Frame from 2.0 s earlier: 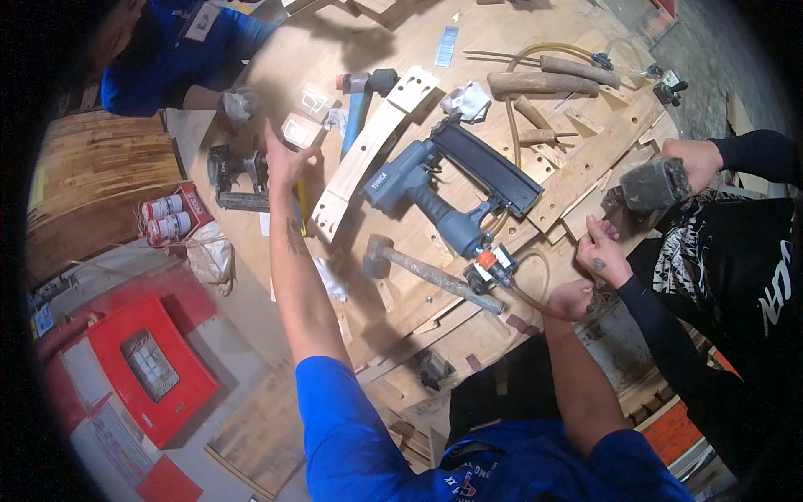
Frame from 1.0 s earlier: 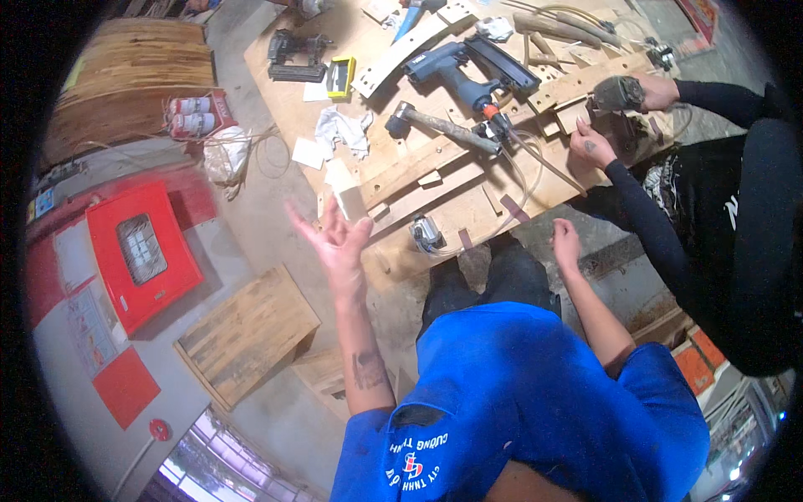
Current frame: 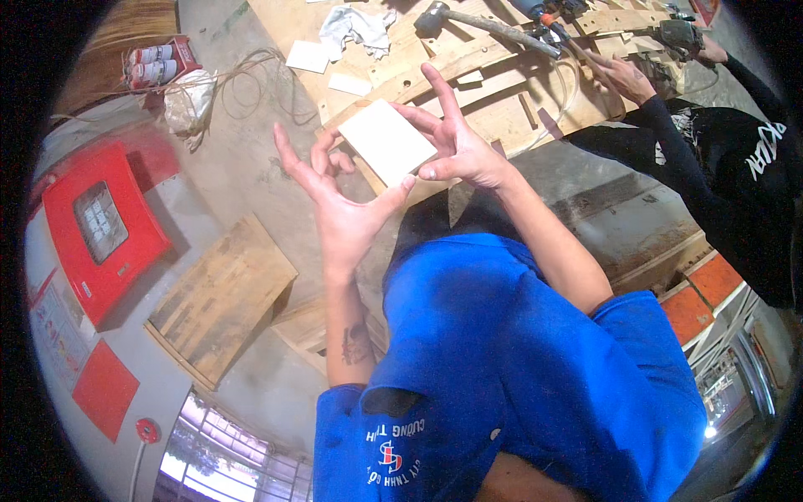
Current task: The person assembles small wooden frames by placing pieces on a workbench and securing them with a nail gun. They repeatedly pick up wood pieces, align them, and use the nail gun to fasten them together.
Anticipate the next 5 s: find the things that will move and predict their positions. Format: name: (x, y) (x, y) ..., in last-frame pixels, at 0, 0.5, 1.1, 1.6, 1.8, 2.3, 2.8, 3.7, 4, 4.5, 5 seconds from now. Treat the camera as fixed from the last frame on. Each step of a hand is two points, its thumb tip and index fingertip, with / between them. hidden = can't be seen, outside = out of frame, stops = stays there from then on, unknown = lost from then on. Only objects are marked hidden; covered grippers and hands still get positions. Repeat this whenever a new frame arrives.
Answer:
small rectangular wooden block: (386, 142) (392, 141) (386, 140) (370, 128) (360, 134) (380, 141) (478, 164) (558, 135) (556, 119) (526, 84) (509, 79)
left hand: (408, 180)/(278, 129) (404, 158)/(313, 114) (386, 169)/(367, 107) (368, 156)/(359, 125) (347, 149)/(353, 132) (380, 167)/(364, 133) (402, 167)/(446, 152) (492, 121)/(480, 101) (510, 123)/(488, 98) (453, 134)/(442, 108) (441, 151)/(433, 126)
right hand: (418, 180)/(422, 69) (453, 136)/(381, 127) (429, 132)/(369, 142) (457, 134)/(427, 137) (478, 136)/(461, 129) (457, 141)/(455, 126) (459, 205)/(456, 84) (501, 144)/(571, 80) (503, 131)/(561, 70) (487, 96)/(518, 84) (478, 95)/(506, 74)

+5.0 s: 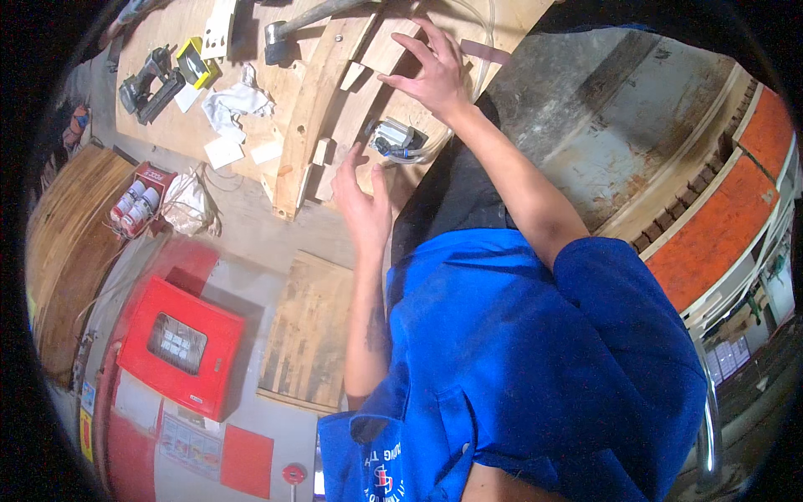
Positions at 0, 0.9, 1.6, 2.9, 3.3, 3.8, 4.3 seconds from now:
small rectangular wooden block: hidden hidden hidden outside outside (164, 127) (263, 268)
left hand: (378, 166)/(355, 146) (344, 165)/(325, 148) (299, 136)/(279, 123) outside/(194, 12) outside/(193, 6) (151, 120)/(142, 112) (298, 257)/(226, 244)
right hand: (381, 78)/(390, 37) (386, 79)/(390, 42) (402, 31)/(417, 63) (415, 49)/(428, 78) (417, 48)/(428, 80) (406, 64)/(435, 73) (305, 275)/(210, 181)

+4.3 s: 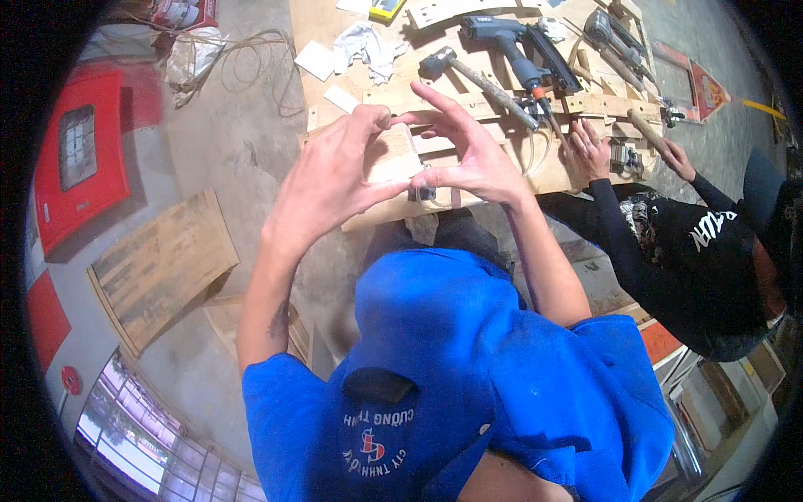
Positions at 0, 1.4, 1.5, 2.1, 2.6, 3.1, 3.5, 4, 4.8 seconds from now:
small rectangular wooden block: (394, 156) (361, 159) stops
blue-gray Yunica nail gun: (512, 45) (512, 45) (512, 45) (512, 45) (509, 38) (546, 24) (428, 144) (406, 162) (385, 165)
left hand: (406, 175)/(383, 117) (357, 180)/(356, 157) (358, 180)/(356, 157) (353, 177)/(363, 154) (352, 178)/(359, 155) (354, 171)/(357, 155) stops
right hand: (411, 187)/(410, 84) (434, 184)/(434, 165) (435, 188)/(436, 167) (437, 203)/(430, 183) (505, 57)/(525, 30) (542, 37)/(559, 32) (450, 188)/(455, 187) (417, 192)/(427, 179) (399, 199)/(404, 182)

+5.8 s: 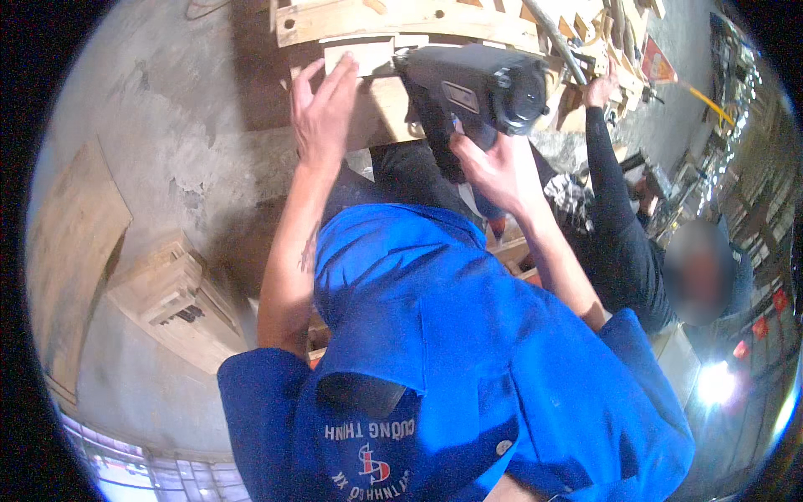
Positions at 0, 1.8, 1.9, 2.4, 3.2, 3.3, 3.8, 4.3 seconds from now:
small rectangular wooden block: (359, 59) (354, 75) (353, 74) (351, 69) (352, 66) (359, 68) stops
blue-gray Yunica nail gun: (464, 103) (554, 158) (553, 158) (546, 99) (550, 92) (547, 94) (525, 142) (526, 141)
left hand: (350, 86)/(360, 65) (363, 96)/(307, 65) (359, 94)/(304, 65) (347, 78)/(304, 60) (343, 86)/(305, 65) (343, 84)/(306, 70) (572, 60)/(565, 55) (567, 57)/(566, 55)
right hand: (455, 140)/(453, 121) (544, 184)/(546, 175) (547, 185)/(548, 176) (536, 128)/(533, 115) (534, 115)/(524, 105) (531, 120)/(530, 99) (518, 176)/(526, 138) (515, 177)/(518, 148)

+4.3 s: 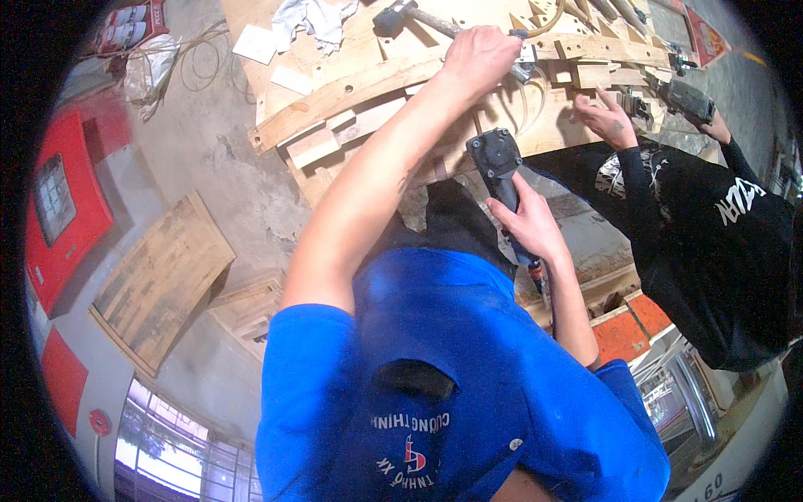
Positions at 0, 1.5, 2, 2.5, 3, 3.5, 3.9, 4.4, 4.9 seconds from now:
blue-gray Yunica nail gun: (497, 163) (472, 167) (529, 134) (563, 177) (564, 181) (551, 173) (528, 117) (538, 117) (531, 107)
left hand: (506, 52)/(507, 51) (331, 160)/(299, 151) (460, 115)/(457, 76) (482, 109)/(493, 93) (475, 112)/(489, 96) (470, 111)/(465, 67) (446, 112)/(435, 42) (446, 110)/(432, 44) (445, 110)/(425, 47)
right hand: (489, 206)/(502, 172) (471, 203)/(486, 203) (517, 167)/(522, 158) (547, 200)/(551, 189) (544, 201)/(551, 186) (535, 193)/(541, 175) (526, 157)/(524, 134) (526, 160)/(527, 144) (518, 144)/(520, 137)

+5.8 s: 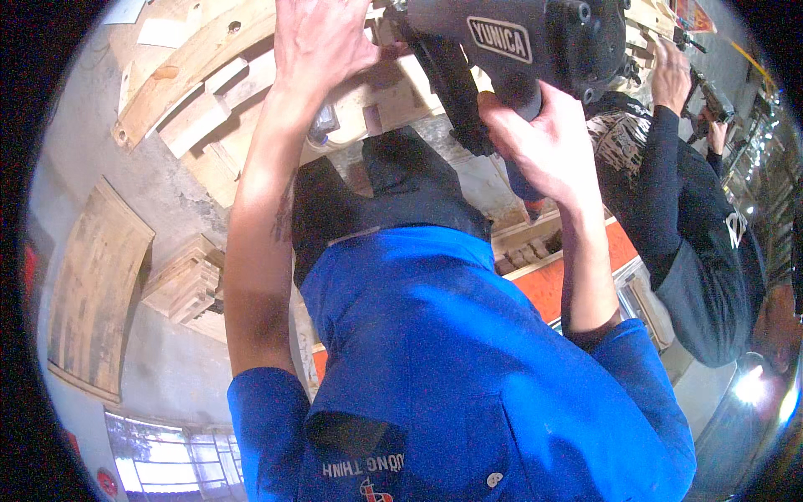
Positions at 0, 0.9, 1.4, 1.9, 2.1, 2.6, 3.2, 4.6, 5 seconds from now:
blue-gray Yunica nail gun: (496, 48) (508, 66) (493, 66) (478, 49) (547, 59) (542, 81) (539, 63) (647, 151) outside
left hand: (363, 30)/outside (370, 34)/outside (368, 36)/outside (365, 26)/outside (389, 34)/outside (394, 38)/outside (390, 34)/outside outside (442, 14)/outside
right hand: (483, 113)/(484, 97) (488, 135)/(492, 88) (483, 129)/(490, 75) (476, 117)/(482, 83) (505, 116)/(513, 70) (512, 136)/(517, 95) (512, 118)/(510, 89) (627, 186)/(625, 148) outside

